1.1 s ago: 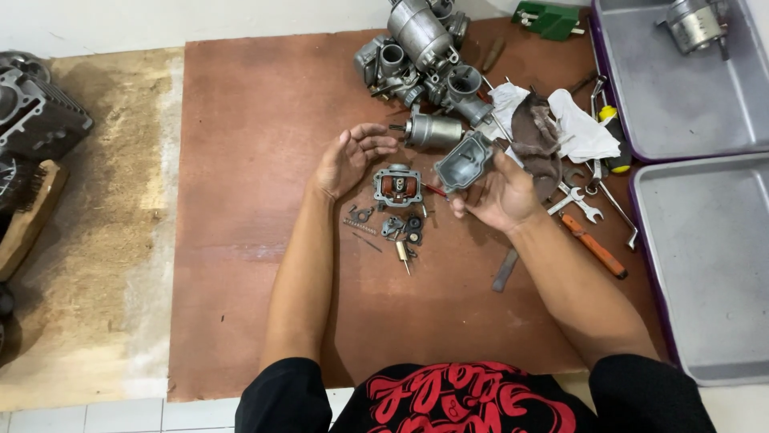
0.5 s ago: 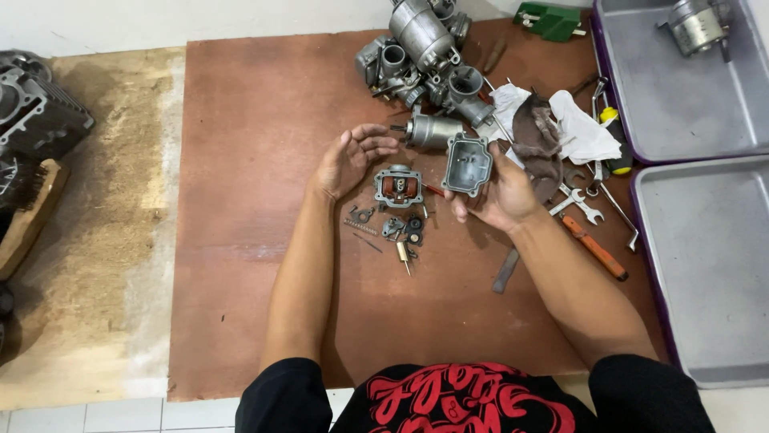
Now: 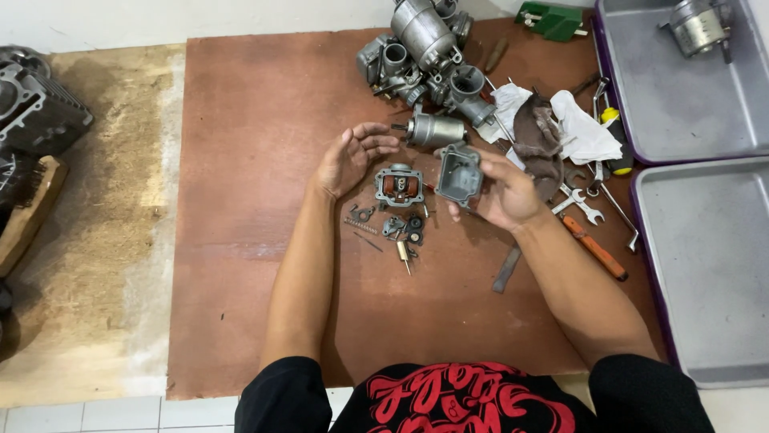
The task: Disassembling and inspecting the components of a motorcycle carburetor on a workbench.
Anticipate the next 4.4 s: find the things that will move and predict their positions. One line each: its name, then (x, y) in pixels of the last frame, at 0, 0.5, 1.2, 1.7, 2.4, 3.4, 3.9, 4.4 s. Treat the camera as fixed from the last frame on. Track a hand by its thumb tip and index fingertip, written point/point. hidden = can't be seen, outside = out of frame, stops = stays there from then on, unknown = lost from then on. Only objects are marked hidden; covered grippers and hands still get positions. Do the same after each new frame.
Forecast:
gray metal carburetor float bowl: (459, 176) (452, 173) (448, 171) (435, 159) (414, 168) (399, 179) stops
right hand: (483, 163)/(444, 155) (474, 154)/(444, 145) (477, 164)/(443, 148) (437, 191)/(437, 136) (406, 190)/(408, 145) (402, 201)/(392, 162) stops

